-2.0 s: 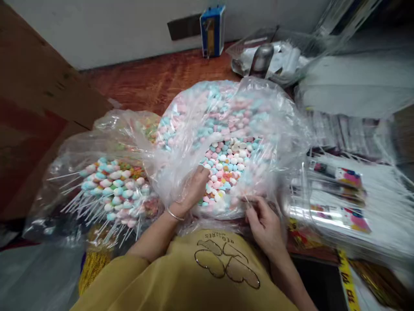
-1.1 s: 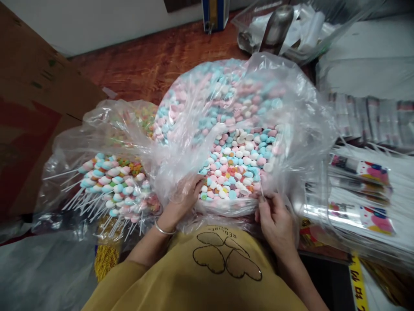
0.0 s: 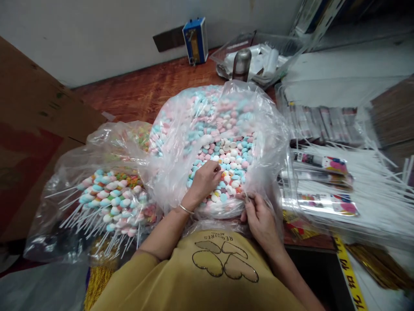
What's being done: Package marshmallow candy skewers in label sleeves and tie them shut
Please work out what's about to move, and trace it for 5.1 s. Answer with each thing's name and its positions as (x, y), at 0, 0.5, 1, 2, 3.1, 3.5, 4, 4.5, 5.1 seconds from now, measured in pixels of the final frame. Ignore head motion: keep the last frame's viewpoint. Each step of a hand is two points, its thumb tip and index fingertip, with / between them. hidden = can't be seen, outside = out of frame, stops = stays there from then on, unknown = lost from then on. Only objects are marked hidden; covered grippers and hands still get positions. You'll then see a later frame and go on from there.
white stick marshmallow skewer: (246, 194) (243, 195) (244, 193) (238, 202) (238, 196) (239, 194) (240, 190) (237, 188) (235, 194)
left hand: (219, 171)/(220, 173) (229, 192)/(230, 194) (233, 194)/(237, 195) (230, 188)/(227, 180) (218, 189)/(224, 178) (213, 163)/(218, 162) (224, 167)/(226, 164) (232, 177)/(229, 174) (233, 186)/(231, 181)
right hand: (246, 199)/(239, 197) (246, 199)/(240, 196) (247, 198)/(240, 197) (243, 212)/(234, 200) (239, 203)/(238, 210) (241, 200)/(240, 208) (242, 196)/(238, 201) (240, 196)/(239, 204) (239, 202)/(241, 212)

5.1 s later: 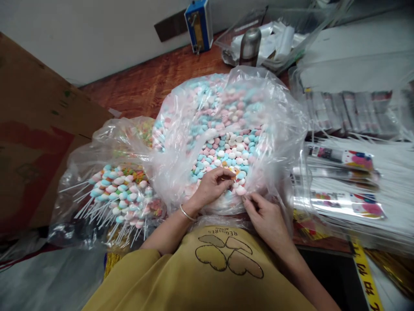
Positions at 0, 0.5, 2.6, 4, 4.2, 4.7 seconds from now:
white stick marshmallow skewer: (241, 191) (247, 208) (224, 192) (224, 190) (225, 191) (235, 186)
left hand: (238, 183)/(236, 178) (242, 198)/(239, 195) unknown
right hand: (244, 200)/(246, 210) (247, 217)/(246, 217) (226, 199)/(229, 208) (228, 202)/(230, 209) (229, 204)/(230, 213) (237, 196)/(237, 204)

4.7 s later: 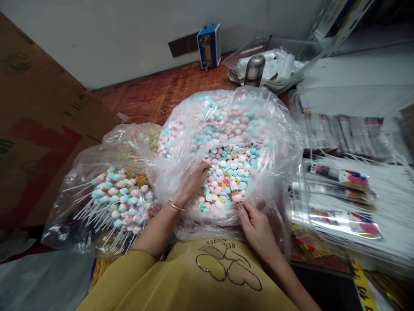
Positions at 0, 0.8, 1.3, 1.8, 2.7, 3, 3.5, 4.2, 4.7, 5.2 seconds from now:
left hand: (209, 170)/(213, 170) (209, 176)/(213, 174) (211, 181)/(214, 179) (208, 179)/(210, 182) (212, 176)/(216, 175) (212, 178)/(217, 177) (225, 185)/(221, 178) (224, 183)/(220, 176) (226, 185)/(224, 181) (228, 192)/(229, 185)
right hand: (238, 207)/(237, 214) (239, 208)/(234, 210) (238, 207)/(232, 207) (242, 205)/(236, 201) (241, 205)/(234, 202) (241, 205)/(235, 205) (235, 208)/(235, 218) (233, 209)/(234, 222) (229, 206)/(233, 219) (230, 204)/(231, 216)

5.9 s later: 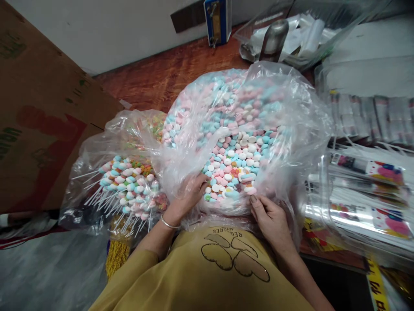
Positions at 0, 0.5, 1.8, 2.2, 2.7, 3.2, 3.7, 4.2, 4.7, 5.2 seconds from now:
white stick marshmallow skewer: (249, 186) (242, 186) (226, 196) (228, 196) (242, 191) (250, 189) (244, 190) (234, 187) (241, 186) (210, 201)
left hand: (206, 183)/(209, 183) (210, 186)/(210, 189) (218, 184)/(213, 182) (220, 186)/(217, 185) (209, 181)/(213, 180) (208, 184)/(211, 186) (222, 193)/(219, 194) (223, 169)/(220, 170) (229, 189)/(226, 179) (184, 195)/(200, 187)
right hand: (251, 199)/(249, 208) (245, 198)/(245, 209) (231, 206)/(239, 221) (233, 205)/(238, 219) (244, 203)/(243, 211) (251, 203)/(244, 201) (248, 202)/(241, 203) (240, 200)/(237, 207) (242, 204)/(239, 204) (216, 222)/(216, 217)

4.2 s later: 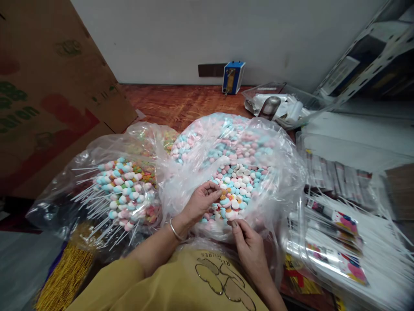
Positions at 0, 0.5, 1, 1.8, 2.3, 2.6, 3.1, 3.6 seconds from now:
white stick marshmallow skewer: (229, 210) (235, 211) (205, 219) (192, 203) (198, 205) (198, 209) (187, 219) (203, 224)
green gummy candy: hidden hidden hidden hidden hidden hidden (170, 198) (195, 213)
left hand: (225, 191)/(220, 192) (227, 210)/(224, 201) (188, 206)/(202, 203) (143, 178)/(149, 178) (150, 177)/(153, 177) (148, 176)/(153, 174) (168, 202)/(169, 195) (194, 215)/(196, 212)
right hand: (233, 224)/(228, 231) (234, 228)/(230, 228) (208, 241)/(207, 238) (191, 221)/(189, 221) (200, 223)/(197, 223) (201, 227)/(197, 226) (194, 236)/(188, 238) (209, 244)/(204, 246)

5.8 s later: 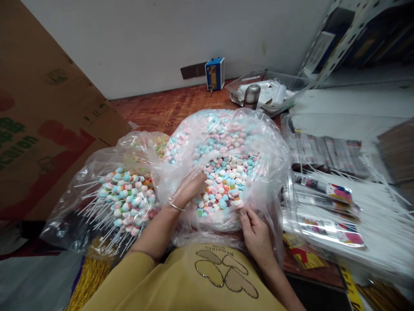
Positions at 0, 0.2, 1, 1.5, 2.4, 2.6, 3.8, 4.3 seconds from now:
right hand: (241, 212)/(236, 211) (242, 213)/(237, 214) (239, 213)/(235, 213) (239, 213)/(233, 210) (239, 212)/(234, 210) (239, 212)/(234, 211) (236, 216)/(232, 223) (234, 216)/(232, 225)

